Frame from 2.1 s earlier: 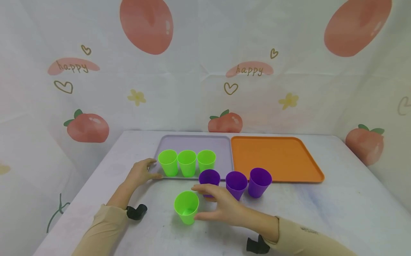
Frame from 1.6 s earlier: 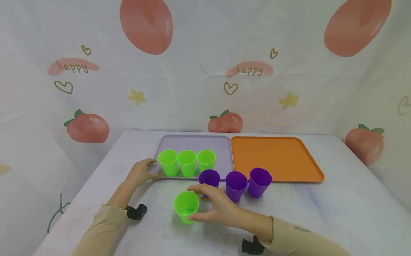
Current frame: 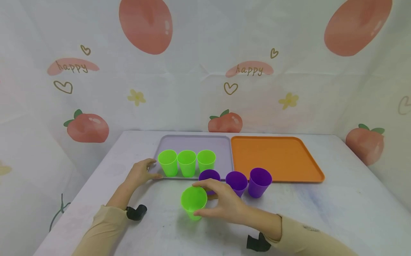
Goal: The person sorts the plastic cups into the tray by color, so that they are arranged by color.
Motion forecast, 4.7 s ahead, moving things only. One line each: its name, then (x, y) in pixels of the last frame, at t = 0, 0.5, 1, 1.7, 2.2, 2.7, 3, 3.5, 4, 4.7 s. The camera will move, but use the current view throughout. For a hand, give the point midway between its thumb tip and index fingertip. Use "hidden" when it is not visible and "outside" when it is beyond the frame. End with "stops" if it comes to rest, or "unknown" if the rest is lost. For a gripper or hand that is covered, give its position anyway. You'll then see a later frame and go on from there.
green plastic cup: (194, 203) (207, 192) (222, 177) (235, 159) (239, 153) (238, 150) (235, 149) (230, 154) (228, 160) (227, 163)
right hand: (191, 201) (205, 191) (222, 175) (237, 157) (241, 148) (238, 145) (235, 143) (230, 148) (227, 153) (226, 157)

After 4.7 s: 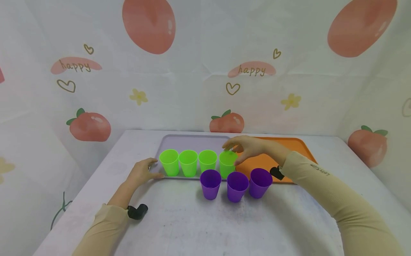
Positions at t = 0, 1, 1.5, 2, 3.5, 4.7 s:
left hand: (157, 170) (157, 171) (157, 171) (157, 170) (197, 166) (212, 181)
right hand: (227, 157) (235, 142) (270, 145) (307, 160) (313, 172) unknown

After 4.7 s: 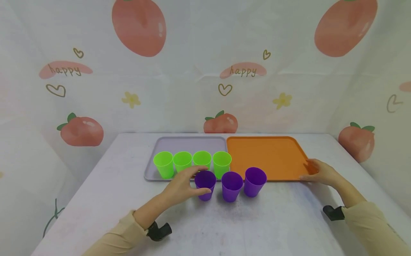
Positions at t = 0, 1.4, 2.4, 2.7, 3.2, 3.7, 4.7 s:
purple plastic cup: (205, 185) (219, 148) (241, 150) (242, 155) (242, 160) stops
left hand: (207, 181) (221, 146) (243, 149) (244, 153) (244, 158) (244, 160) (238, 161)

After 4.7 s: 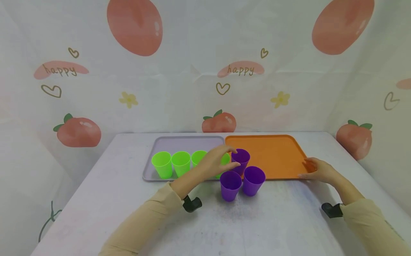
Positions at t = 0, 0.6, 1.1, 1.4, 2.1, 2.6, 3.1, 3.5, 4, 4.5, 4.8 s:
purple plastic cup: (231, 186) (231, 186) (231, 186) (231, 186) (230, 186) (231, 185) (230, 183) (232, 176) (232, 163) (238, 152) (246, 147)
left hand: (237, 160) (229, 178) (230, 183) (231, 184) (232, 183) (231, 182) (231, 179) (232, 173) (233, 160) (240, 150) (248, 144)

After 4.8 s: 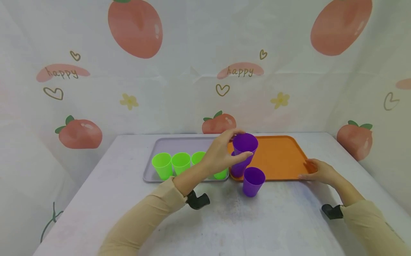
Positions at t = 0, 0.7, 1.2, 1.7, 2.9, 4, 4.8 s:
purple plastic cup: (245, 148) (260, 148) (260, 157) stops
left hand: (247, 144) (262, 145) (262, 154) (262, 158) (260, 159) (250, 179) (255, 180)

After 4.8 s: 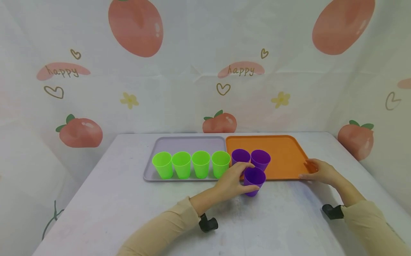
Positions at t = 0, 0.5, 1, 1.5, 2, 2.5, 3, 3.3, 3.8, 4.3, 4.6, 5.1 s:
purple plastic cup: (254, 181) (254, 181) (254, 181) (255, 180) (260, 179) (266, 178) (277, 171) (283, 167) (283, 162) (282, 164) (280, 164) hidden
left hand: (255, 179) (256, 179) (256, 179) (257, 179) (263, 179) (270, 177) (280, 171) (285, 167) (285, 161) stops

